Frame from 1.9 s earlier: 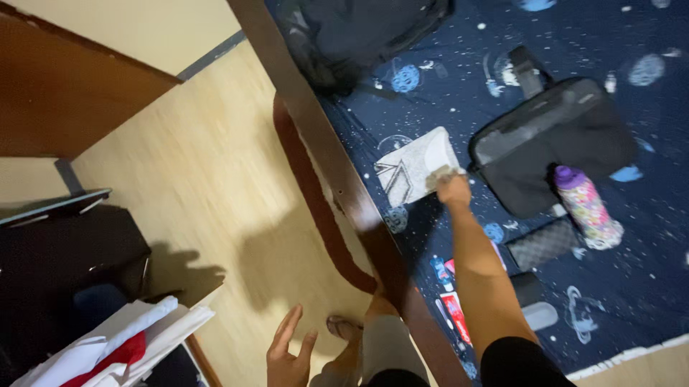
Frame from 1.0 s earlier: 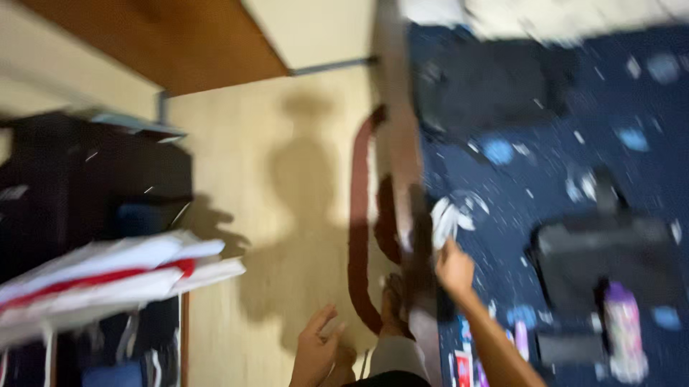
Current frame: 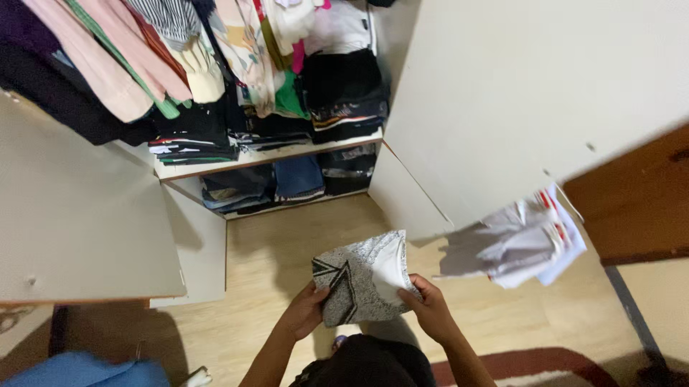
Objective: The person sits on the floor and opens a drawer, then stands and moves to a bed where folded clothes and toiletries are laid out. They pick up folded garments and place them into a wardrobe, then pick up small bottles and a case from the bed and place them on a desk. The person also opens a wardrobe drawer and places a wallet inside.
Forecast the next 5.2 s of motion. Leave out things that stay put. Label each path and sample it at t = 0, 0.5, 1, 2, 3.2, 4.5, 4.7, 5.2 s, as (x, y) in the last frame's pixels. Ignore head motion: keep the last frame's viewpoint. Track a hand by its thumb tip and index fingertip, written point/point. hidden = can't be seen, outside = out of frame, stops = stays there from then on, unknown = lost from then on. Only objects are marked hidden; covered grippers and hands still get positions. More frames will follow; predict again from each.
folded grey and white patterned shirt: (363, 278) (344, 140) (342, 64) (342, 63) (343, 69) hidden hidden hidden
left hand: (329, 283)/(332, 273) (316, 155)/(305, 138) (318, 78)/(301, 64) (321, 90)/(327, 82) (321, 89)/(325, 82) outside outside outside
right hand: (401, 291)/(396, 286) (381, 140)/(381, 132) (371, 64)/(390, 47) (369, 81)/(351, 58) (379, 100)/(360, 75) outside outside outside

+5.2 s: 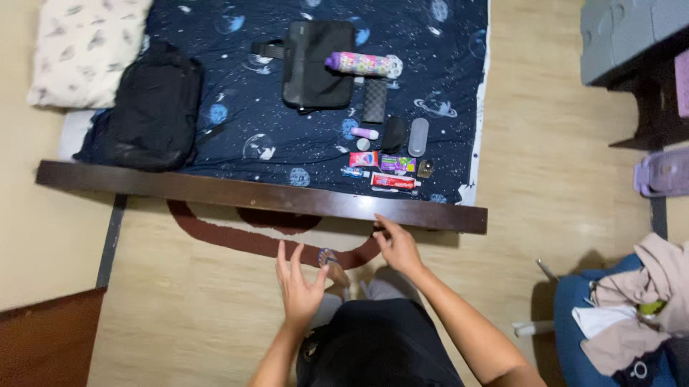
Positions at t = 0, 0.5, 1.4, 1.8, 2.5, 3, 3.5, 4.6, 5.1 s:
glass perfume bottle with black cap: (425, 169) (425, 169) (426, 160) (395, 147) (336, 168) (301, 166) (153, 232) outside outside
left hand: (328, 268)/(302, 244) (365, 175)/(347, 149) (385, 167)/(369, 148) (380, 160)/(366, 134) (347, 170)/(336, 160) (318, 165)/(307, 162) (161, 233)/(143, 221) outside outside
right hand: (376, 236)/(377, 215) (424, 176)/(440, 167) (421, 160)/(431, 153) (401, 150)/(399, 136) (372, 132)/(376, 124) (320, 146)/(321, 146) (155, 215)/(153, 215) outside outside

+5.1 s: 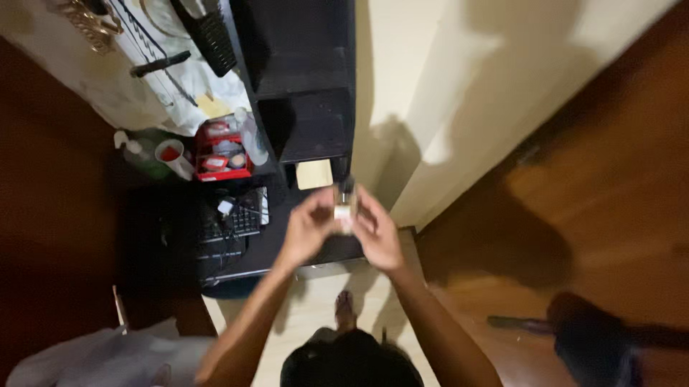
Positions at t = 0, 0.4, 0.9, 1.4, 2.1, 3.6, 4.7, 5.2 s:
glass perfume bottle with black cap: (344, 207) (319, 62) (275, 35) (261, 31) (262, 37) hidden hidden hidden
left hand: (346, 220)/(340, 192) (320, 79)/(305, 50) (276, 53)/(259, 29) (273, 69)/(253, 48) (277, 91)/(259, 70) outside outside outside
right hand: (350, 218)/(360, 187) (323, 78)/(328, 47) (282, 50)/(285, 13) (270, 46)/(271, 10) (280, 49)/(279, 7) outside outside outside

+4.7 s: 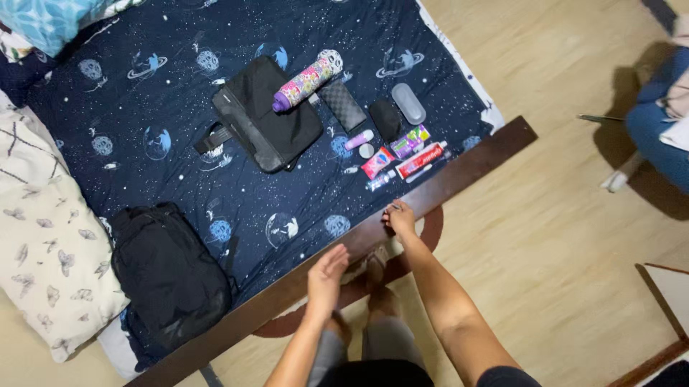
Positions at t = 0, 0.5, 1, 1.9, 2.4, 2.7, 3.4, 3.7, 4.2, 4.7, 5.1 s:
small round jar with silver lid: (366, 151) (366, 151) (355, 174) (331, 226) (322, 238) (318, 241) (329, 253) (351, 333) outside outside outside
purple roll-on deodorant with white cap: (360, 139) (360, 139) (360, 139) (360, 139) (358, 134) (359, 140) (352, 243) (379, 368) outside outside outside
left hand: (344, 262)/(342, 247) (356, 236)/(352, 225) (342, 234)/(338, 225) (332, 221)/(335, 216) (317, 227)/(324, 227) (311, 231)/(317, 229) (329, 270)/(329, 235) (338, 380)/(360, 338) outside outside outside
right hand: (387, 203)/(391, 197) (374, 168)/(383, 158) (353, 153)/(365, 121) (331, 222)/(329, 195) (344, 141)/(359, 126) (347, 145)/(354, 138) (350, 252)/(365, 213) (371, 382)/(405, 348) outside outside outside

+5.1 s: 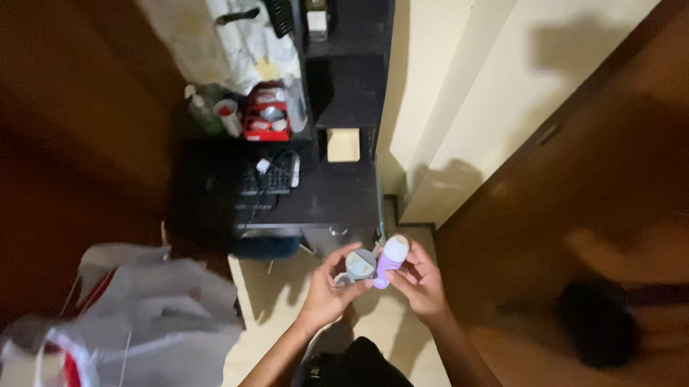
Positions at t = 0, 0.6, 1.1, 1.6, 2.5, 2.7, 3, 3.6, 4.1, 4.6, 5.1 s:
small round jar with silver lid: (360, 263) (347, 44) (342, 24) (342, 21) (340, 20) (341, 21) (341, 21) (341, 22) (341, 22) hidden hidden
purple roll-on deodorant with white cap: (390, 261) (401, 126) (401, 79) outside (355, 10) (355, 10) (355, 2) (362, 2) (362, 2) hidden hidden
left hand: (370, 286)/(361, 250) (355, 53)/(341, 37) (350, 29)/(338, 20) (348, 28)/(342, 19) (346, 28)/(341, 18) (346, 29)/(340, 18) (346, 28)/(340, 18) (347, 41)/(343, 30) (357, 154)/(348, 147) (312, 236)/(294, 238) outside
right hand: (387, 274)/(392, 242) (398, 147)/(406, 128) (397, 97)/(411, 72) (355, 5)/outside (358, 13)/outside (358, 12)/outside (358, 2)/outside (379, 48)/(386, 26) (373, 98)/(372, 84) (301, 223)/(287, 216) outside

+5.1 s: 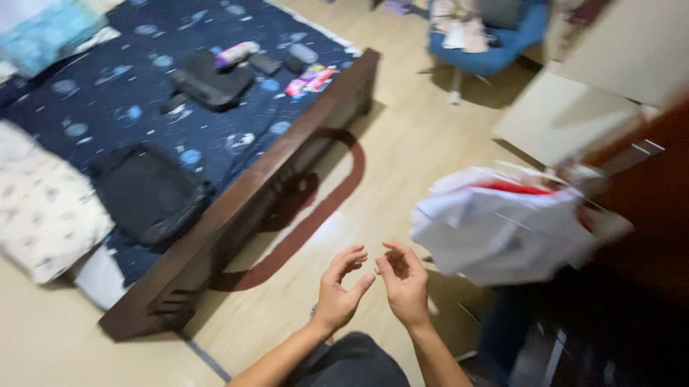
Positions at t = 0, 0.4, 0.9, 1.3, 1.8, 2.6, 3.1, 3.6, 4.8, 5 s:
dark checkered long wallet: (264, 63) (264, 63) (264, 63) (264, 63) (264, 63) (264, 63) (263, 63) (266, 51) outside outside
left hand: (373, 277)/(366, 254) (291, 187)/(280, 168) (269, 92)/(257, 85) (262, 48)/(255, 46) (270, 19)/(268, 21) (278, 43)/(278, 48) (274, 57)/(274, 64) (276, 49)/(274, 56) outside outside
right hand: (380, 262)/(384, 246) (307, 165)/(309, 153) (293, 71)/(292, 65) (295, 24)/(294, 18) outside (273, 56)/(278, 54) (265, 67)/(272, 57) (267, 49)/(271, 54) outside outside

